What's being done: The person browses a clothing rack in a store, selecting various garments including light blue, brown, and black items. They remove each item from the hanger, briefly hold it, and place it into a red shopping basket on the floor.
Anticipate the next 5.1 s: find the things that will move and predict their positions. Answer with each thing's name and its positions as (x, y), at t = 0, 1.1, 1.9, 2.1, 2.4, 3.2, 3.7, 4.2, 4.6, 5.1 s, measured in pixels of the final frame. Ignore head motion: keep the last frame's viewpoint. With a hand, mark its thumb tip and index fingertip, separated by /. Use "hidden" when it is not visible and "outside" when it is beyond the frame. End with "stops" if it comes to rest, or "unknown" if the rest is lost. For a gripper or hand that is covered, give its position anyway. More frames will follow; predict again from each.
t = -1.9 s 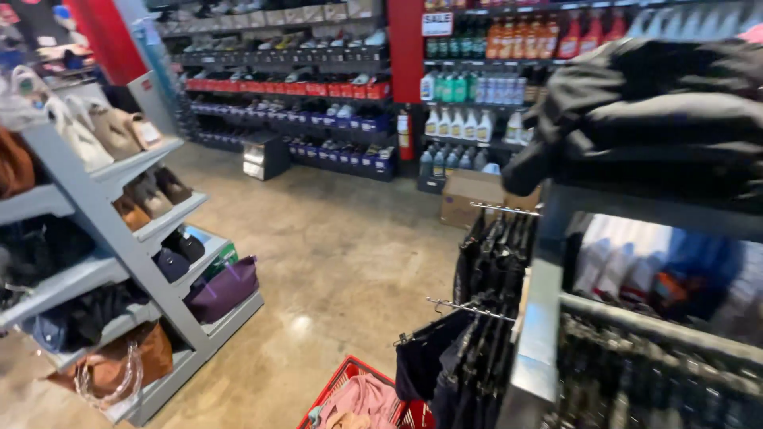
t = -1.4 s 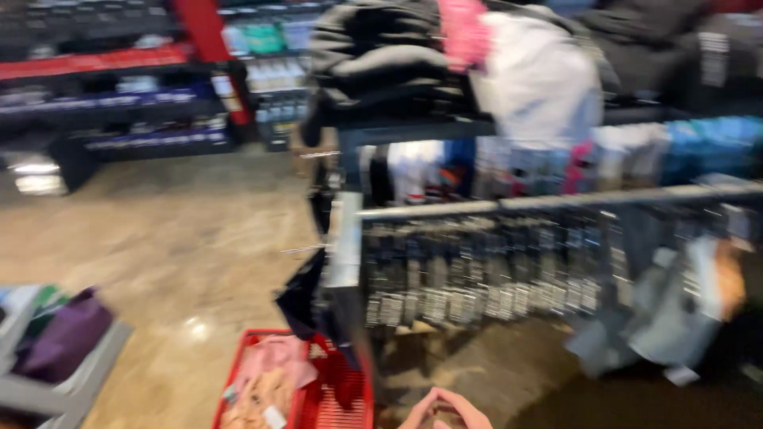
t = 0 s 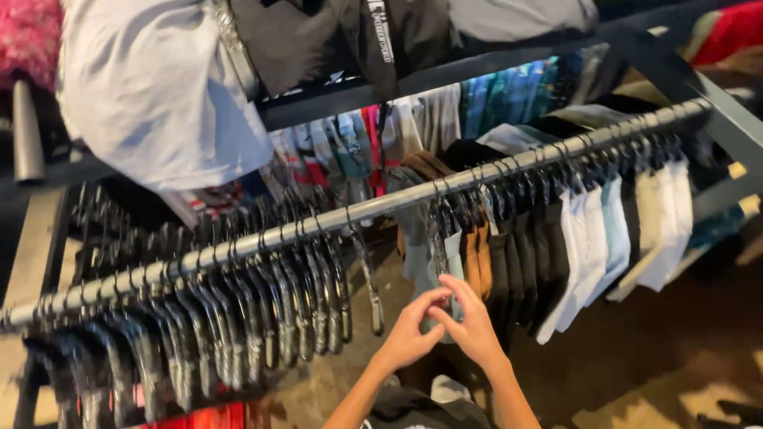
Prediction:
light blue shirt: (429, 256) (429, 256) (429, 256) (435, 264) (434, 270) (432, 271) (435, 271) (438, 274) (421, 293) (440, 313)
black hanger: (438, 244) (368, 272) stops
black hanger: (451, 217) (451, 217) (451, 217) (451, 217) (451, 217) (451, 217) (451, 217) (451, 217) (441, 272) (431, 273)
left hand: (442, 325)/(448, 291) (395, 292)/(375, 268) (428, 275)/(421, 261) (424, 232)/(420, 235) (424, 245)/(424, 242) (436, 291)/(424, 280) (460, 289)/(439, 251) (456, 314)/(444, 289) (442, 348)/(443, 329) (428, 355)/(432, 348)
right hand: (434, 308)/(441, 275) (371, 265)/(374, 234) (436, 279)/(428, 259) (458, 282)/(453, 268) (460, 281)/(454, 272) (468, 292)/(474, 273) (458, 295)/(459, 281) (455, 308)/(449, 285) (446, 306)/(440, 302) (451, 294)/(447, 297)

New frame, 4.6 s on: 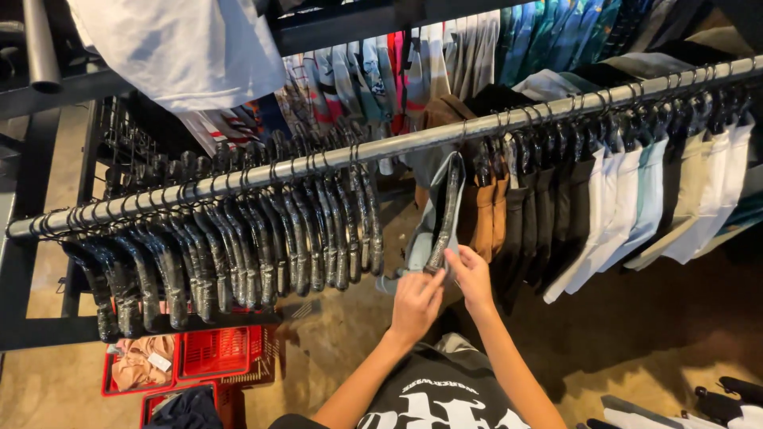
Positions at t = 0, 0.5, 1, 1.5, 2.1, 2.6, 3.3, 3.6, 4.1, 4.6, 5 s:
light blue shirt: (427, 238) (448, 261) (453, 298) (435, 311) (379, 328) (272, 358) (114, 343) (67, 328) (99, 326) (134, 359) (134, 359)
left hand: (440, 291)/(443, 273) (425, 296)/(429, 290) (428, 282)/(429, 258) (409, 298)/(405, 293) (357, 404)/(315, 373) outside/(187, 422) outside outside outside (17, 391)/(5, 389) outside
right hand: (450, 253)/(445, 250) (458, 243)/(453, 246) (459, 279)/(456, 280) (440, 340)/(421, 286) (344, 375)/(340, 369) outside outside outside outside (18, 377)/(16, 371) outside

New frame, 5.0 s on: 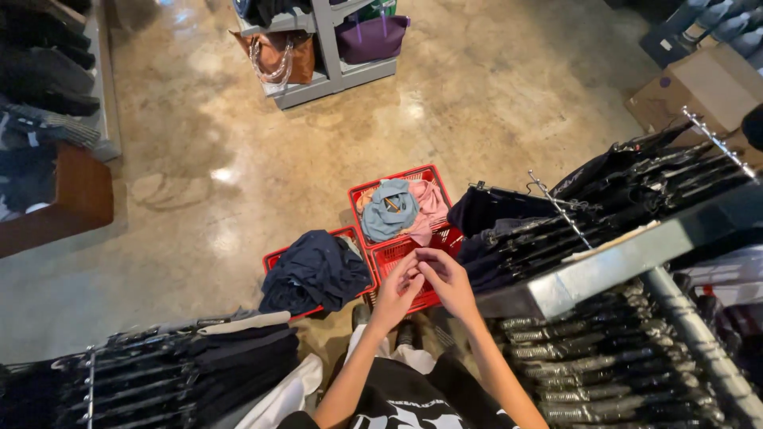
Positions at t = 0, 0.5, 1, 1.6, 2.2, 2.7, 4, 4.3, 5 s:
left hand: (421, 278)/(417, 252) (451, 419)/(454, 373) outside outside outside outside outside outside outside
right hand: (422, 266)/(418, 252) (458, 410)/(459, 383) outside outside outside outside outside outside outside

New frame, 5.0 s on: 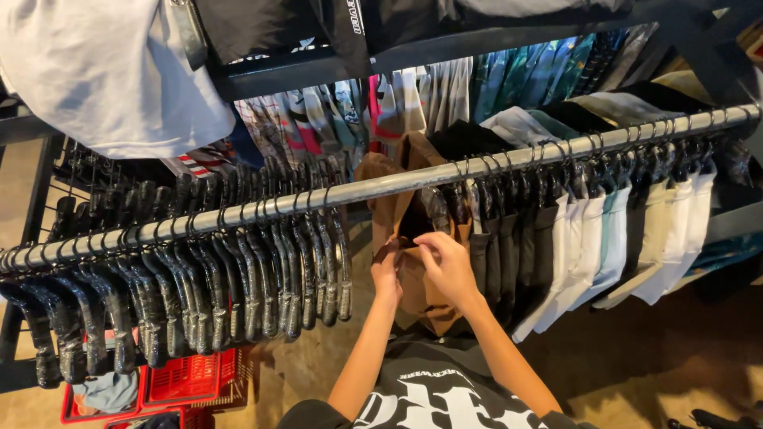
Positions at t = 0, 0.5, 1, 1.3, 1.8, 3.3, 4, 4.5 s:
brown shirt: (408, 256) (409, 248) (419, 238) (431, 245) (439, 260) (443, 269) (445, 275) (436, 326)
left hand: (394, 243)/(395, 236) (398, 247)/(402, 243) (424, 241)/(408, 222) (468, 269)/(451, 221) (467, 313)/(470, 293) (424, 224)/(429, 198) (432, 264)/(426, 258) (419, 300)/(414, 286)
right hand: (422, 245)/(419, 240) (403, 235)/(410, 228) (431, 229)/(432, 220) (468, 262)/(468, 256) (465, 291)/(459, 282) (463, 262)/(456, 269) (465, 272)/(456, 277) (460, 307)/(453, 314)

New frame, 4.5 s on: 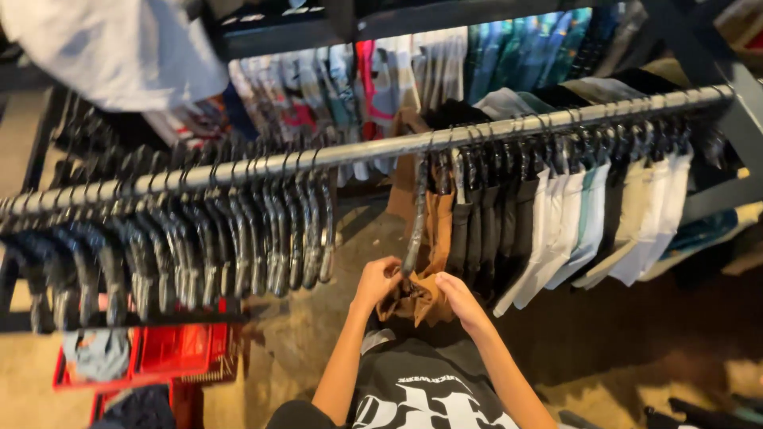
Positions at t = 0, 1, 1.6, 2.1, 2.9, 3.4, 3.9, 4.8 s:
brown shirt: (415, 296) (357, 323) (213, 345) (114, 347) (18, 279) (77, 311) (82, 326) (82, 326)
left hand: (400, 270)/(396, 258) (332, 424)/(285, 369) outside outside outside outside outside outside/(16, 420)
right hand: (437, 277)/(431, 284) (313, 364)/(314, 361) outside outside outside outside outside (31, 427)/(30, 420)

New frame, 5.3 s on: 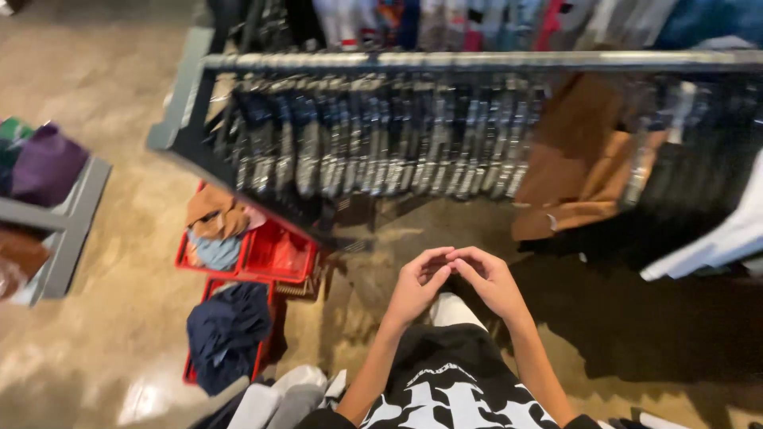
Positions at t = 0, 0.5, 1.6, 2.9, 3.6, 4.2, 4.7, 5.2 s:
brown shirt: (578, 161) (578, 161) (578, 161) (584, 147) (588, 140) (635, 130) (626, 124) (612, 149)
black hanger: (641, 155) (641, 155) (541, 135) (531, 142) stops
left hand: (447, 269)/(451, 252) (628, 216)/(630, 204) (591, 115)/(571, 102) (587, 149)/(583, 140) (573, 147)/(571, 144) (651, 152)/(647, 110) (643, 175)/(649, 155) (633, 234)/(636, 192)
right hand: (458, 264)/(450, 258) (632, 215)/(623, 209) (571, 115)/(573, 90) (645, 148)/(642, 140) (599, 130)/(603, 128) (686, 124)/(685, 121) (648, 165)/(649, 158) (627, 188)/(619, 187)

